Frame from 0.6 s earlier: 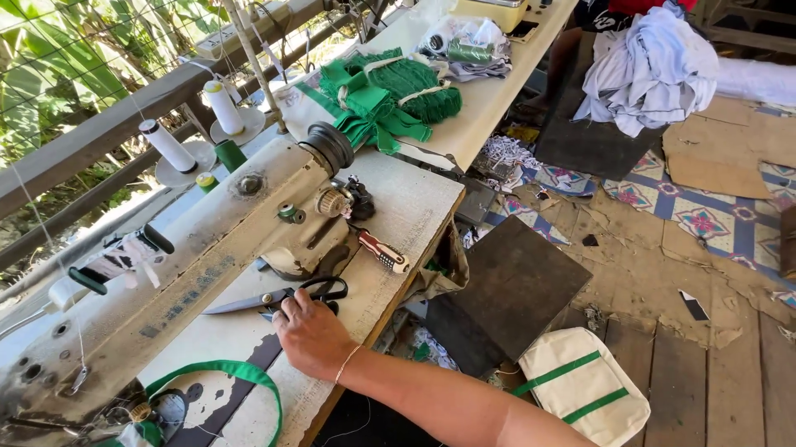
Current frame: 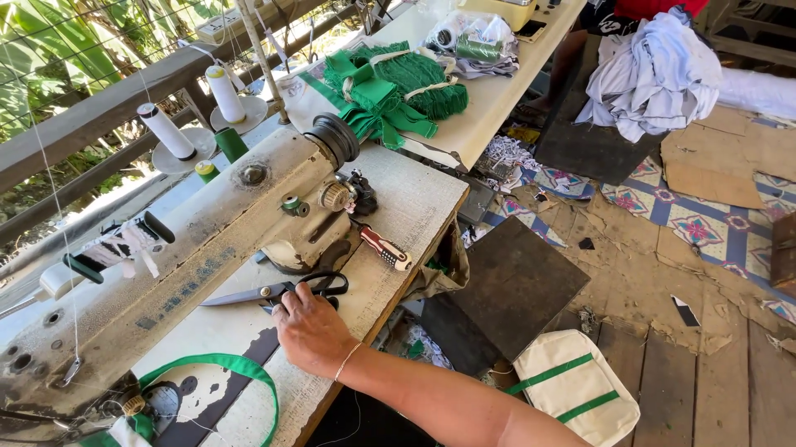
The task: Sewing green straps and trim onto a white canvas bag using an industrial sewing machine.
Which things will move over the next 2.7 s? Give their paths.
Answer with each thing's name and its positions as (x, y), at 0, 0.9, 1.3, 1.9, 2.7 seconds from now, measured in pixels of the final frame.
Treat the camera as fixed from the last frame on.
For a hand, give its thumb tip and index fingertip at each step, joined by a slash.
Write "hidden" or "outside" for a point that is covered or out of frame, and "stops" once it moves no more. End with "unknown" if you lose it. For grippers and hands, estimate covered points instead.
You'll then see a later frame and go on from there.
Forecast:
white canvas bag with green straps: (127, 433) (127, 433) (127, 433) (127, 433) outside
right hand: (294, 325)/(292, 326) (286, 319)/(289, 310) (277, 327)/(281, 312) (281, 324)/(283, 307) outside

